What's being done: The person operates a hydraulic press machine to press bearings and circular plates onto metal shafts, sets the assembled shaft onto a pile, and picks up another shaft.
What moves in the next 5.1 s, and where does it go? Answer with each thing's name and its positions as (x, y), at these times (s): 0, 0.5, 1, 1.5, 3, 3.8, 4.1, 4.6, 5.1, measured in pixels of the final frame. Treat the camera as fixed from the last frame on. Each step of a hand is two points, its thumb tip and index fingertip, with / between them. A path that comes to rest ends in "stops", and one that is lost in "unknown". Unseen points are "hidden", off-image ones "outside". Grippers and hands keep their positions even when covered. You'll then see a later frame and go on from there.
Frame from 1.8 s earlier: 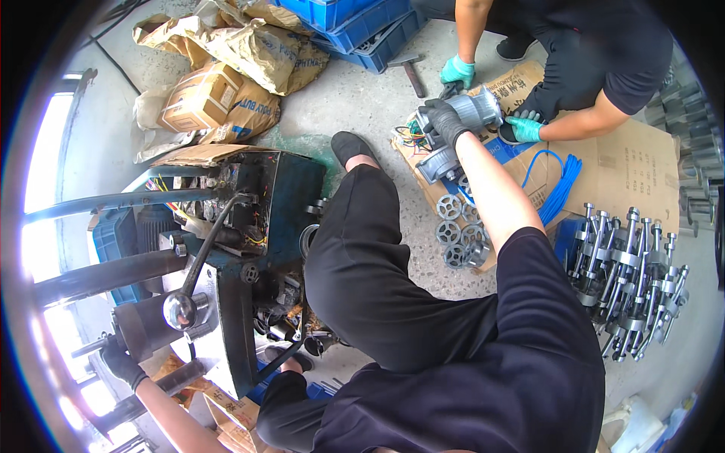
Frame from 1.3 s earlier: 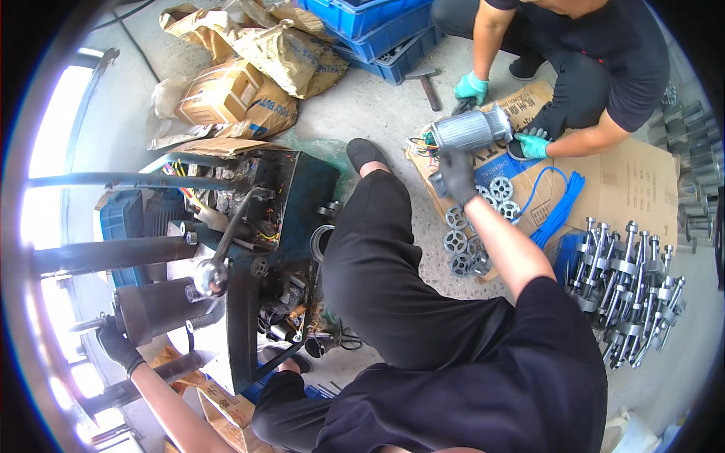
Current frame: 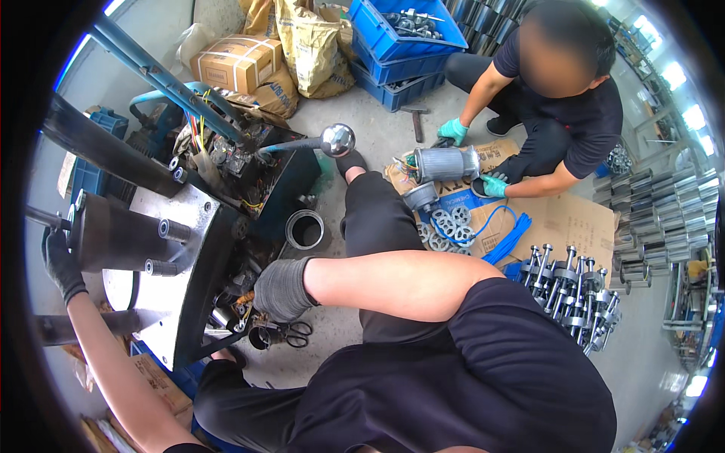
press lever with chrome ball knob: (308, 143) (308, 143) (308, 143) (308, 143) (237, 174) (279, 120) (291, 124) (312, 140) (312, 140)
left hand: (55, 230)/(56, 223) (54, 223)/(58, 216) (55, 219)/(60, 212) (51, 228)/(52, 219) (56, 218)/(58, 213) (59, 215)/(58, 208) (93, 261)/(86, 254) (162, 267)/(152, 256) (151, 272)/(144, 267)
right hand: (278, 314)/(279, 307) (280, 325)/(278, 320) (284, 322)/(283, 317) (274, 326)/(277, 317) (257, 254)/(248, 236) (239, 76)/(244, 64) (288, 66)/(304, 57) (251, 311)/(246, 302) (238, 314)/(232, 305)

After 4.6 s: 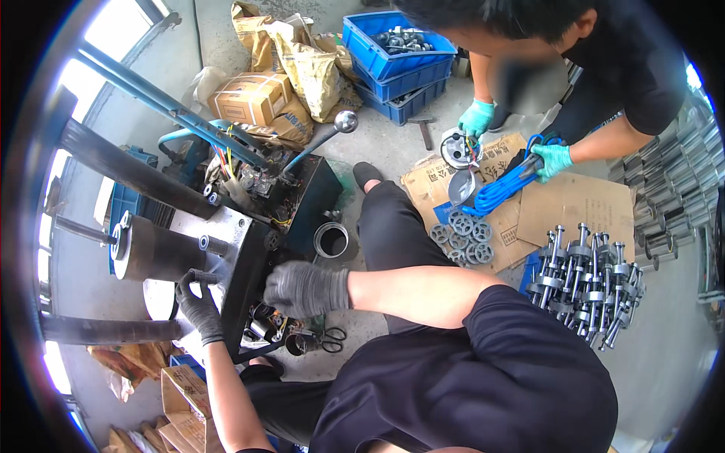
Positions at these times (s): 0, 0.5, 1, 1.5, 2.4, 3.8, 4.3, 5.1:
steel shaft with circular plate: hidden hidden hidden hidden hidden (117, 219) (102, 242) (102, 238)
steel sleeve tube: (82, 230) (82, 230) (82, 230) (82, 230) (82, 230) (85, 207) (69, 261) (64, 270)
small metal bearing ring: hidden hidden hidden hidden (276, 305) (124, 221) (125, 224) (127, 228)
left hand: (200, 283)/(190, 273) (190, 287)/(184, 283) (268, 310)/(257, 298) (275, 308)/(261, 292) (278, 305)/(268, 288) (118, 223)/(113, 220) (94, 234)/(86, 240) (92, 233)/(86, 241)
right hand: (280, 307)/(276, 301) (270, 314)/(265, 307) (267, 304)/(265, 299) (272, 295)/(270, 300) (284, 307)/(269, 294) (126, 212)/(123, 204) (132, 221)/(129, 210) (141, 222)/(131, 223)

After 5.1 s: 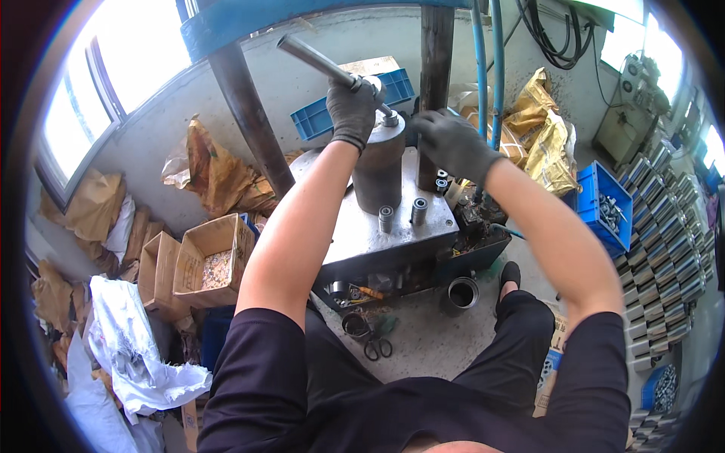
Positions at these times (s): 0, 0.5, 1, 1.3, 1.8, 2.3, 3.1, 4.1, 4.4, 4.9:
press lever with chrome ball knob: (515, 233) (542, 237) (536, 186) (543, 192) (543, 197) (544, 234) (528, 239) (532, 256) (531, 253) (532, 235)
steel shaft with circular plate: (372, 97) (375, 93) (375, 93) (385, 93) (349, 73) (380, 84) (388, 83) stops
steel sleeve tube: (314, 59) (325, 46) (324, 44) (354, 45) (346, 28) (358, 25) (384, 18) (382, 17) (381, 25) (385, 35)
left hand: (369, 83)/(357, 79) (374, 75)/(363, 72) (372, 73)/(364, 74) (379, 72)/(371, 78) (353, 48)/(353, 51) (395, 73)/(384, 69) (393, 66)/(382, 59) stops
right hand: (427, 140)/(419, 129) (567, 240)/(568, 231) (547, 123)/(545, 118) (549, 129)/(548, 125) (547, 146)/(548, 143) (569, 228)/(567, 211) (544, 271)/(542, 259) (551, 298)/(550, 293) (550, 297)/(548, 290) (562, 225)/(560, 217)

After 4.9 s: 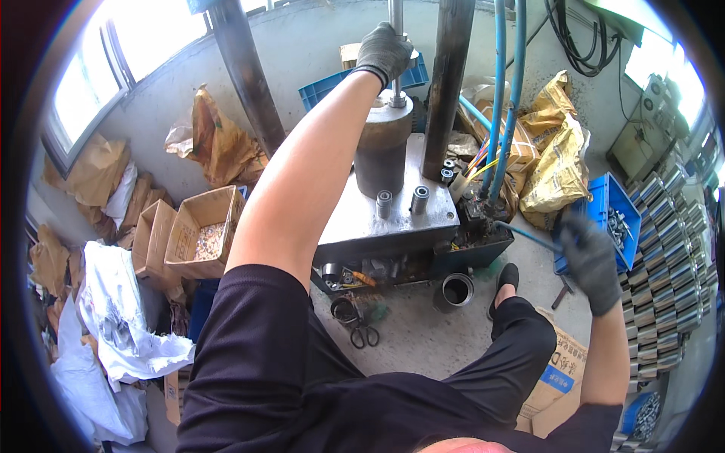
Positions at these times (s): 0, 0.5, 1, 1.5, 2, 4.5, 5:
press lever with chrome ball knob: (535, 239) (537, 230) (527, 259) (529, 262) (527, 258) (546, 251) (555, 254)
steel shaft with circular plate: (397, 66) (394, 63) (397, 65) (397, 64) (398, 66) (392, 245) (371, 251)
steel sleeve tube: (397, 14) (397, 11) (398, 8) (399, 13) (399, 18) (362, 204) (362, 204)
left hand: (407, 46)/(392, 40) (408, 45)/(393, 40) (411, 49)/(395, 41) (410, 46)/(396, 42) (410, 50)/(395, 43) (380, 220)/(393, 221) (362, 223)/(384, 236)
right hand: (568, 233)/(567, 223) (577, 212)/(573, 193) (544, 308)/(540, 298) (544, 311)/(541, 302) (546, 307)/(541, 301) (602, 256)/(596, 241) (426, 302)/(420, 305)

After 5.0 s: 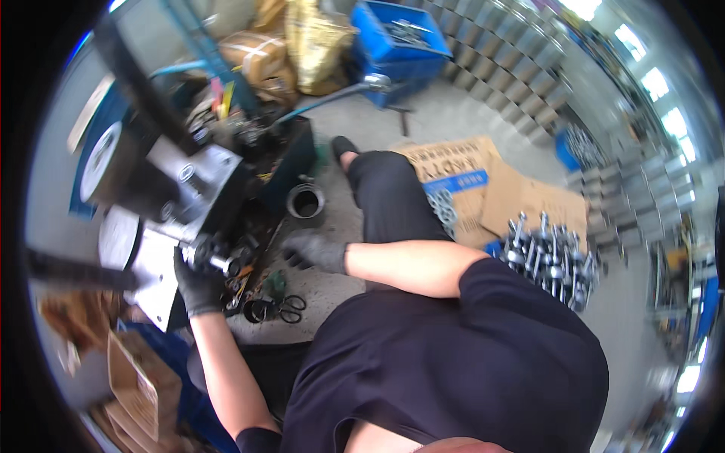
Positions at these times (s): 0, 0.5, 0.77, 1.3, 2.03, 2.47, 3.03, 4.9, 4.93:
steel shaft with circular plate: (207, 256) (273, 270) (306, 237) (523, 223) (538, 245) hidden hidden hidden hidden
left hand: (178, 246)/(203, 233) (261, 244)/(260, 237) (269, 243)/(259, 221) (297, 256)/(296, 235) (296, 265)/(281, 231) unknown
right hand: (282, 242)/(283, 248) (268, 238)/(260, 256) (304, 216)/(298, 231) (520, 234)/(517, 218) (537, 257)/(538, 247) (382, 200)/(372, 183) (319, 252)/(300, 248) (319, 235)/(310, 225) (317, 239)/(307, 229)

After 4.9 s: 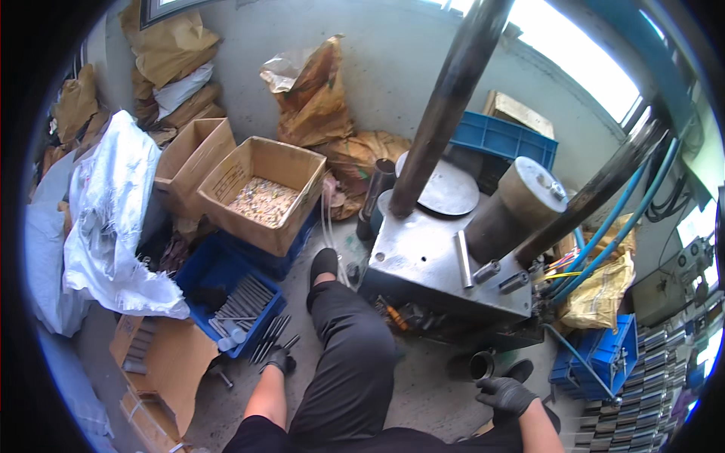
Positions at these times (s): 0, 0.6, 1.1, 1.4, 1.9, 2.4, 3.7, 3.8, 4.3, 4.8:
bare steel shaft: (285, 347) (292, 335) (487, 261) (491, 322) (507, 329) (520, 357) outside outside outside outside
small ball bearing: hidden (532, 281) (532, 281) (532, 281) (542, 308) hidden hidden hidden hidden hidden
left hand: (288, 349)/(288, 347) (276, 332)/(276, 341) (485, 283)/(488, 260) (484, 332)/(488, 324) (488, 346)/(490, 331) (488, 354)/(497, 344) (449, 361)/(452, 356) (447, 361)/(450, 357) (449, 367)/(451, 363) (456, 374)/(458, 370)
right hand: (479, 399)/(481, 386) (532, 313)/(537, 303) (526, 288)/(531, 282) (534, 288)/(538, 281) (545, 318)/(542, 305) (525, 346)/(510, 348) outside outside outside outside

